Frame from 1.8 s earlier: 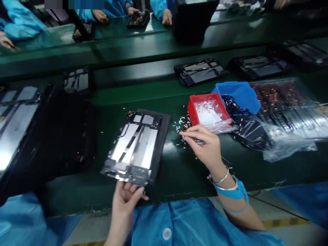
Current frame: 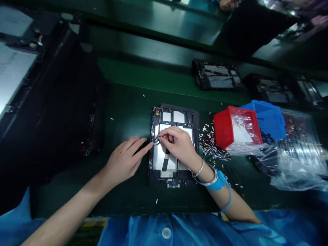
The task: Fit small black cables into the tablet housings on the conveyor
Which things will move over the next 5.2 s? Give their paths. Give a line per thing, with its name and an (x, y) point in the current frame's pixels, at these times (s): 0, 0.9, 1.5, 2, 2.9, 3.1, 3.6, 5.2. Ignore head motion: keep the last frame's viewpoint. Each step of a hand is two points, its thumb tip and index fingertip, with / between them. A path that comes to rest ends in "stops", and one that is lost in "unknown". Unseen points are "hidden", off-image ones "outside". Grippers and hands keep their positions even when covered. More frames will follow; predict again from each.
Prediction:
small curved black cable: (156, 140) (158, 143) (157, 143) (157, 141) (158, 139) (159, 138) (160, 136) (163, 143)
left hand: (139, 152)/(153, 144) (138, 152)/(147, 146) (133, 154)/(151, 146) (137, 153)/(151, 146) (155, 165)/(160, 148) (157, 163)/(161, 148) (155, 163)/(163, 150) (161, 183)/(154, 160)
right hand: (160, 137)/(158, 138) (162, 140)/(163, 141) (163, 136)/(162, 137) (161, 133)/(161, 135) (162, 135)/(162, 137) (161, 132)/(162, 134) (163, 129)/(164, 130) (190, 164)/(201, 172)

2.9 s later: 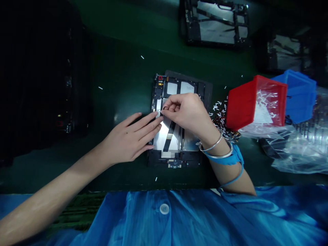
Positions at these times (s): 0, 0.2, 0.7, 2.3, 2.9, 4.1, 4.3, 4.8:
black tablet housing with silver panels: (178, 121) (178, 121) (178, 121) (180, 127) outside outside stops
black tablet housing with silver panels: (216, 23) (216, 23) (216, 23) (216, 23) (216, 23) (218, 34) (197, 122) (192, 148)
small curved black cable: (160, 115) (161, 114) (162, 111) (166, 120) hidden hidden hidden hidden
left hand: (155, 146)/(161, 127) (157, 144)/(163, 127) (156, 143)/(165, 129) (162, 165)/(154, 141) outside (188, 37)/(191, 40) (184, 155)/(179, 155) (251, 55)/(250, 47)
right hand: (164, 112)/(164, 114) (164, 108)/(164, 111) (167, 104)/(167, 105) (195, 145)/(205, 154) (218, 145)/(209, 143) (223, 146)/(211, 152) (245, 146)/(233, 144) (213, 143)/(207, 139)

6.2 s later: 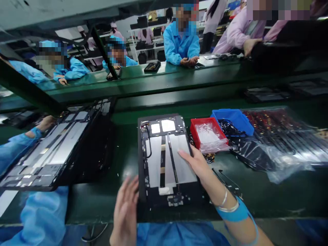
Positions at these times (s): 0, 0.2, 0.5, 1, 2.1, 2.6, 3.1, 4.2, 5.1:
black tablet housing with silver panels: (167, 161) (162, 164) (162, 163) (168, 177) stops
small curved black cable: hidden hidden hidden hidden (190, 157) (186, 154) (181, 150) (165, 168) (153, 171)
left hand: (132, 195)/(133, 178) (136, 174)/(133, 162) (146, 169)/(137, 157) unknown
right hand: (176, 149)/(175, 142) (168, 150)/(167, 146) (173, 154)/(173, 146) (210, 172)/(206, 169) (193, 160)/(190, 163) (188, 155)/(185, 156) (184, 152)/(181, 152) (164, 161)/(166, 159) (156, 163)/(156, 164)

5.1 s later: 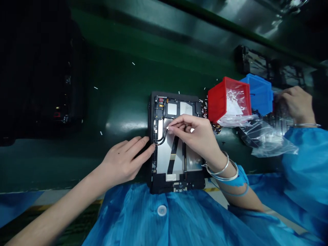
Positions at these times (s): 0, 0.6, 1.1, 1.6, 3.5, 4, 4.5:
small curved black cable: (163, 139) (164, 135) (164, 130) (164, 128) hidden hidden hidden
small curved black cable: hidden hidden hidden hidden hidden (223, 151) (235, 155)
left hand: (141, 153)/(153, 147) (151, 158)/(163, 144) (155, 159)/(165, 146) (155, 160)/(168, 145) unknown
right hand: (169, 129)/(168, 130) (166, 127)/(168, 127) (165, 126)/(167, 127) (166, 122)/(167, 123) (233, 156)/(229, 156) (228, 151)/(225, 154) (244, 154)/(240, 159)

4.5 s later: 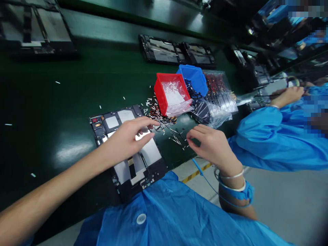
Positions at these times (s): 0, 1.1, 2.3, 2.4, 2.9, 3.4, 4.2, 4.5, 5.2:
small curved black cable: (184, 140) (149, 118) (142, 114) (142, 116) (101, 163) (100, 161) (103, 153) (103, 149) (102, 154)
left hand: (155, 133)/(161, 126) (149, 125)/(159, 125) (140, 116)/(146, 119) (143, 119)/(148, 123) (53, 162)/(62, 146) (87, 185)/(104, 168) (106, 179)/(113, 160) (108, 180)/(116, 159) (89, 173)/(85, 150)
right hand: (189, 137)/(189, 142) (153, 119)/(148, 119) (163, 98)/(159, 92) (152, 107)/(146, 102) (111, 151)/(105, 143) (110, 152)/(106, 147) (112, 142)/(112, 144) (115, 141)/(113, 143) (147, 141)/(154, 138)

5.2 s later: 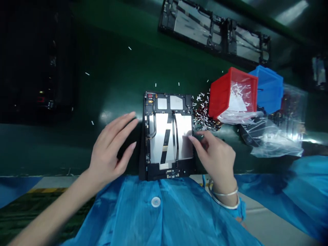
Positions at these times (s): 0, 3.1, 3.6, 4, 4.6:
black tablet housing with silver panels: (192, 25) (192, 25) (166, 133) (164, 134) (174, 138)
small curved black cable: hidden hidden (221, 145) (223, 147) (231, 148)
left hand: (136, 141)/(145, 120) (188, 206)/(182, 198) (180, 81)/(173, 83) (176, 84)/(170, 83) (209, 132)/(208, 133)
right hand: (190, 135)/(195, 135) (231, 152)/(228, 149) (226, 158)/(224, 159) (233, 153)/(227, 155) (243, 148)/(235, 151)

